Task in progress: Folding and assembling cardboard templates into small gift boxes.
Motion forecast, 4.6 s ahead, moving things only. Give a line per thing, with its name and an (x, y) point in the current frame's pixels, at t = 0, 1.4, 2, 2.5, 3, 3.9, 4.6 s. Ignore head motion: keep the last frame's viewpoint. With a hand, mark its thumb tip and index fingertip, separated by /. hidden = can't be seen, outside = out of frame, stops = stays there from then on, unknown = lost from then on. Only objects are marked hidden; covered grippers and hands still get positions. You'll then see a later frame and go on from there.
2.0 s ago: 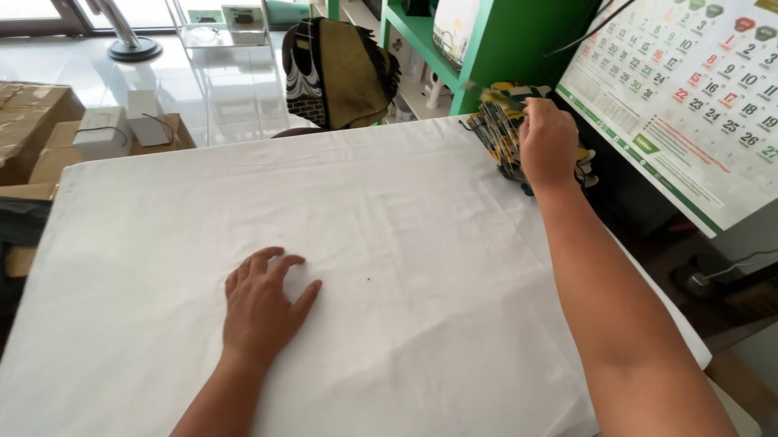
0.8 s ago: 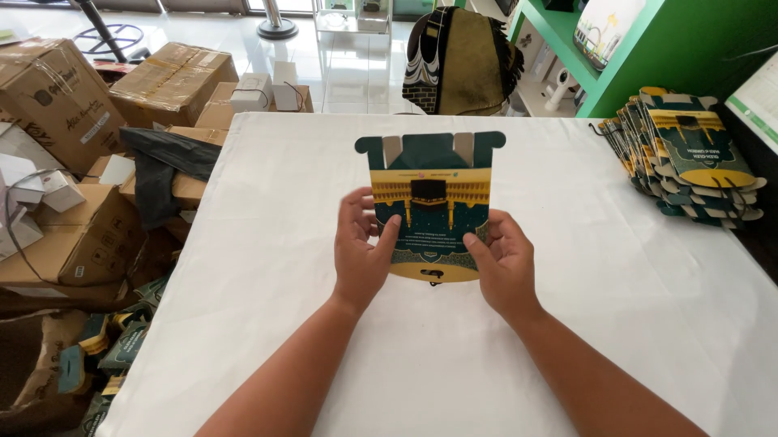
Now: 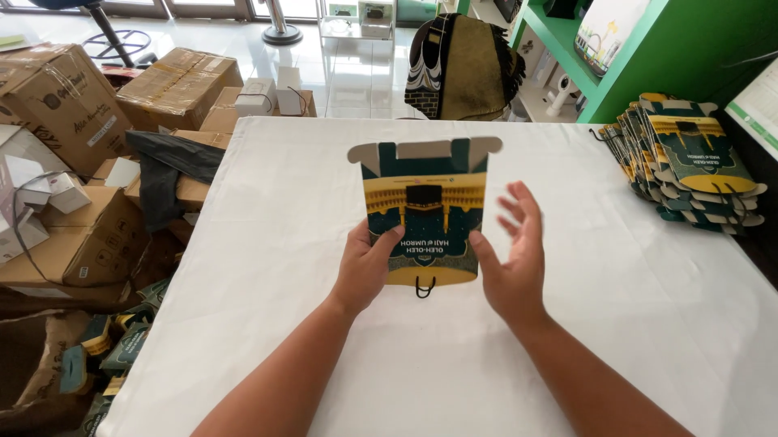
green and yellow cardboard gift box: (424, 212) (440, 231) (444, 241) (448, 254) (449, 256) (454, 244) (459, 244)
left hand: (408, 220)/(416, 224) (456, 264)/(402, 204) (466, 272)/(389, 202) (431, 263)/(433, 247) (414, 254)/(423, 247) (465, 290)/(467, 260) (454, 280)/(454, 258)
right hand: (473, 233)/(516, 188) (447, 266)/(489, 194) (451, 273)/(457, 225) (461, 267)/(454, 242) (487, 256)/(493, 250) (463, 296)/(487, 252) (469, 285)/(468, 257)

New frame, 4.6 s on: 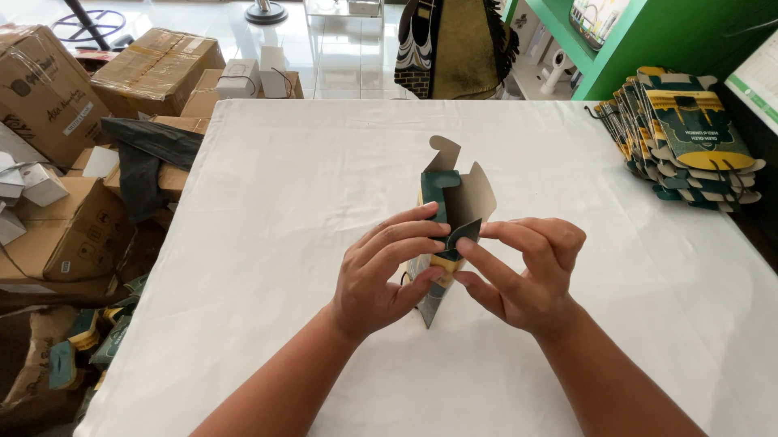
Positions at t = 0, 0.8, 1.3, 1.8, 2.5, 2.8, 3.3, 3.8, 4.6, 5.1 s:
green and yellow cardboard gift box: (450, 231) (451, 231) (451, 232) (428, 237) (449, 238) (448, 240) (447, 244) (444, 240) (451, 227) (455, 222)
left hand: (445, 269)/(445, 246) (437, 266)/(443, 254) (442, 271)/(443, 260) (383, 229)/(344, 163) (454, 305)/(444, 262) (456, 293)/(463, 271) (461, 293)/(462, 263) (440, 279)/(446, 266) (444, 263)/(428, 236) (423, 243)/(440, 240)
right hand: (461, 273)/(460, 244) (464, 269)/(459, 248) (465, 268)/(471, 259) (459, 253)/(479, 229) (464, 285)/(458, 265) (482, 274)/(472, 265) (480, 267)/(491, 255) (470, 271)/(464, 260) (439, 317)/(435, 264) (456, 253)/(464, 236)

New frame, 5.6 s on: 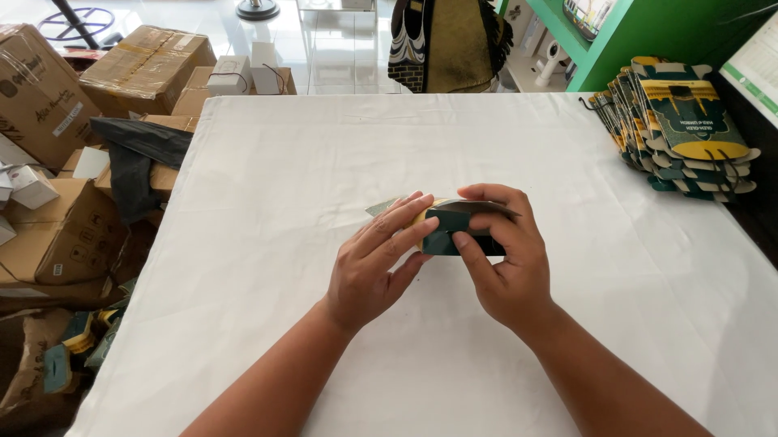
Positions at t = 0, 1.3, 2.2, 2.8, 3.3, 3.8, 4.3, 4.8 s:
green and yellow cardboard gift box: (447, 226) (429, 221) (422, 231) (411, 216) (420, 211) (419, 216) (421, 222) (434, 250)
left hand: (433, 248)/(440, 222) (412, 239)/(423, 217) (438, 250)/(436, 232) (418, 230)/(417, 229) (429, 241)/(421, 196) (392, 228)/(387, 197) (394, 220)/(375, 187) (456, 316)/(425, 242)
right hand: (461, 232)/(461, 240) (462, 229)/(456, 200) (442, 239)/(434, 219) (448, 243)/(452, 222) (460, 232)/(462, 211) (462, 229)/(465, 206) (434, 274)/(457, 197) (449, 279)/(460, 189)

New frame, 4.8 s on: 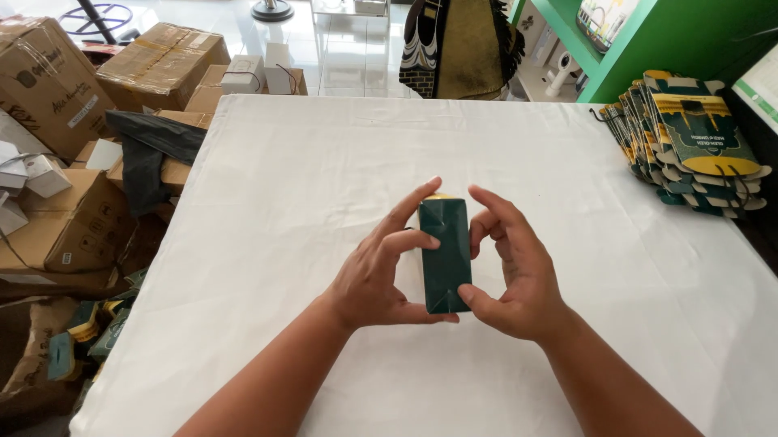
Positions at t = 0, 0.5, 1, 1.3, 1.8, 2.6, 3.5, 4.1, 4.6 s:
green and yellow cardboard gift box: (444, 254) (460, 274) (440, 237) (439, 237) (437, 240) (428, 226) (445, 222) (445, 230) (458, 162)
left hand: (464, 319)/(436, 245) (470, 346)/(471, 283) (461, 299)/(450, 268) (461, 296)/(456, 267) (462, 297)/(453, 269) (466, 273)/(433, 243) (430, 247)/(411, 204) (437, 257)/(422, 224) (436, 241)/(402, 197)
right hand: (458, 283)/(472, 194) (510, 231)/(500, 239) (467, 258)/(469, 222) (465, 247)/(494, 231) (465, 247)/(474, 230) (430, 301)/(501, 190) (474, 254)/(511, 195) (473, 257)/(478, 231) (495, 195)/(475, 185)

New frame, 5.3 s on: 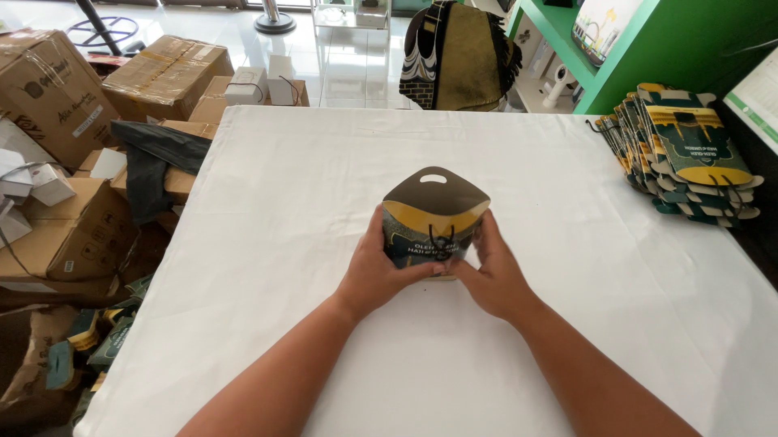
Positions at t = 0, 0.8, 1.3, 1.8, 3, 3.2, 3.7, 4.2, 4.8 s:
green and yellow cardboard gift box: (435, 233) (437, 238) (434, 238) (435, 239) (439, 242) (439, 243) (437, 227) (436, 245) (442, 254)
left hand: (459, 267)/(394, 194) (445, 270)/(405, 208) (435, 266)/(411, 212) (448, 271)/(410, 193) (418, 239)/(413, 232) (418, 238)/(406, 231) (390, 227)/(427, 212) (408, 235)/(418, 214) (432, 241)/(426, 228)
right hand: (448, 261)/(458, 199) (472, 200)/(472, 194) (455, 183)/(441, 200) (476, 229)/(476, 205) (467, 237)/(463, 222) (469, 237)/(486, 216) (432, 312)/(463, 220) (471, 250)/(525, 195) (480, 244)/(467, 226)

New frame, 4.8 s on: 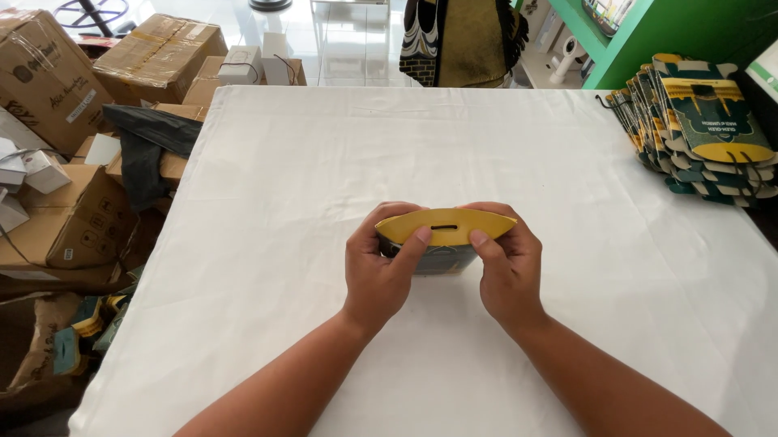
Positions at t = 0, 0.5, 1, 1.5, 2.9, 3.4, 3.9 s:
green and yellow cardboard gift box: (441, 240) (443, 241) (447, 243) (436, 241) (433, 254) (426, 245) (421, 209)
left hand: (429, 227)/(424, 213) (423, 227)/(426, 218) (415, 229)/(431, 221) (369, 217)/(426, 218) (410, 216)/(410, 197) (399, 206)/(400, 192) (383, 195)/(342, 184)
right hand: (481, 229)/(467, 210) (496, 228)/(459, 207) (505, 225)/(462, 205) (496, 229)/(456, 206) (450, 184)/(438, 159) (466, 139)/(479, 98) (451, 241)/(479, 198)

